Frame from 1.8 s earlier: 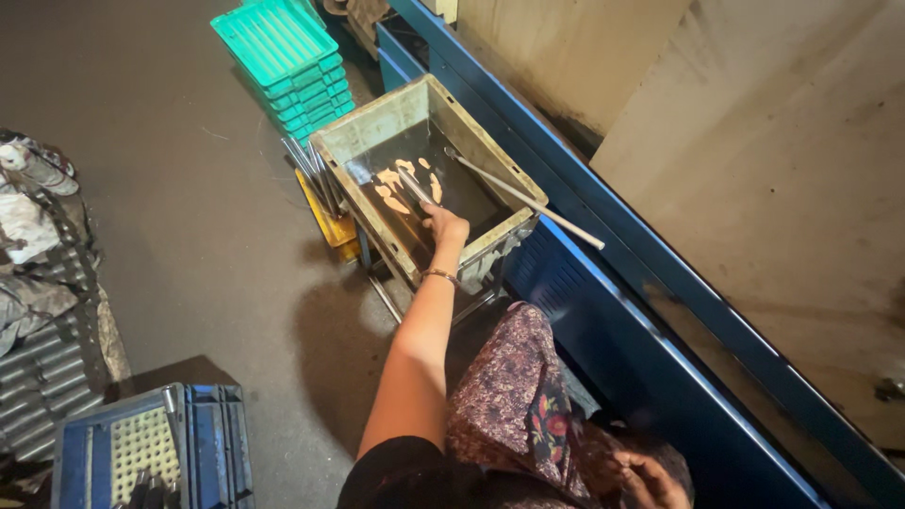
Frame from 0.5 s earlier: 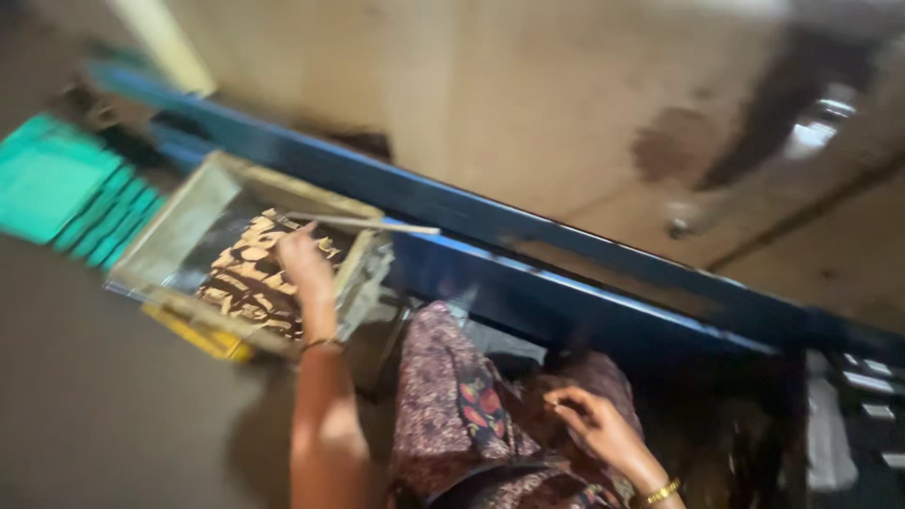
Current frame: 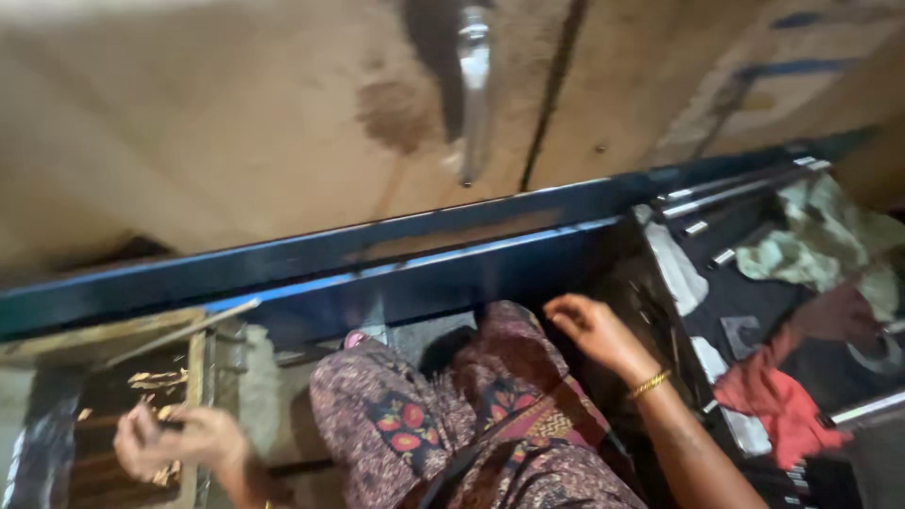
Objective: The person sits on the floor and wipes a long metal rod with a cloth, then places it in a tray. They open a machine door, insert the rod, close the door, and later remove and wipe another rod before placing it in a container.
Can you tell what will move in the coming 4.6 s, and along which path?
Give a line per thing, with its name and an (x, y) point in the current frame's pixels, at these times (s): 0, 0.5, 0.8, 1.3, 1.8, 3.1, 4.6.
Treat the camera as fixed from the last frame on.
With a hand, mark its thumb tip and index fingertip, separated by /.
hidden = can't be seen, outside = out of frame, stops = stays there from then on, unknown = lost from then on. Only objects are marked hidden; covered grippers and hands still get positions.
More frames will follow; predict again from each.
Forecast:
pale green cloth: (823, 240) (823, 240) (848, 227) outside (570, 366) (626, 359) (816, 289)
left hand: (164, 404)/(135, 402) (247, 337)/(217, 329) (398, 290)/(389, 267) (576, 304)/(571, 270) (598, 290)/(623, 295) (655, 411)/(664, 377) (524, 129)/(493, 97)
right hand: (554, 320)/(549, 312) (769, 243)/(803, 226) (823, 247)/(843, 240) outside (641, 329)/(636, 321) (642, 382)/(634, 357) (671, 93)/(683, 49)

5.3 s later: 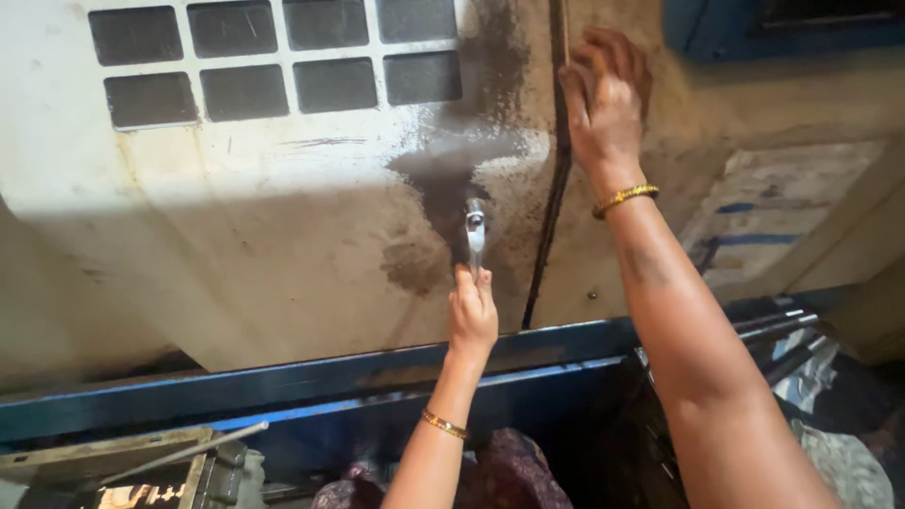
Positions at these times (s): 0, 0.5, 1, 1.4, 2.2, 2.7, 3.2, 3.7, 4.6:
right hand: (563, 74)/(578, 56) (555, 83)/(562, 59) (557, 87)/(559, 60) (561, 88)/(564, 56) (568, 98)/(565, 66) (568, 99)/(567, 66) (562, 98)/(565, 66) (561, 98)/(564, 68) (573, 100)/(583, 65)

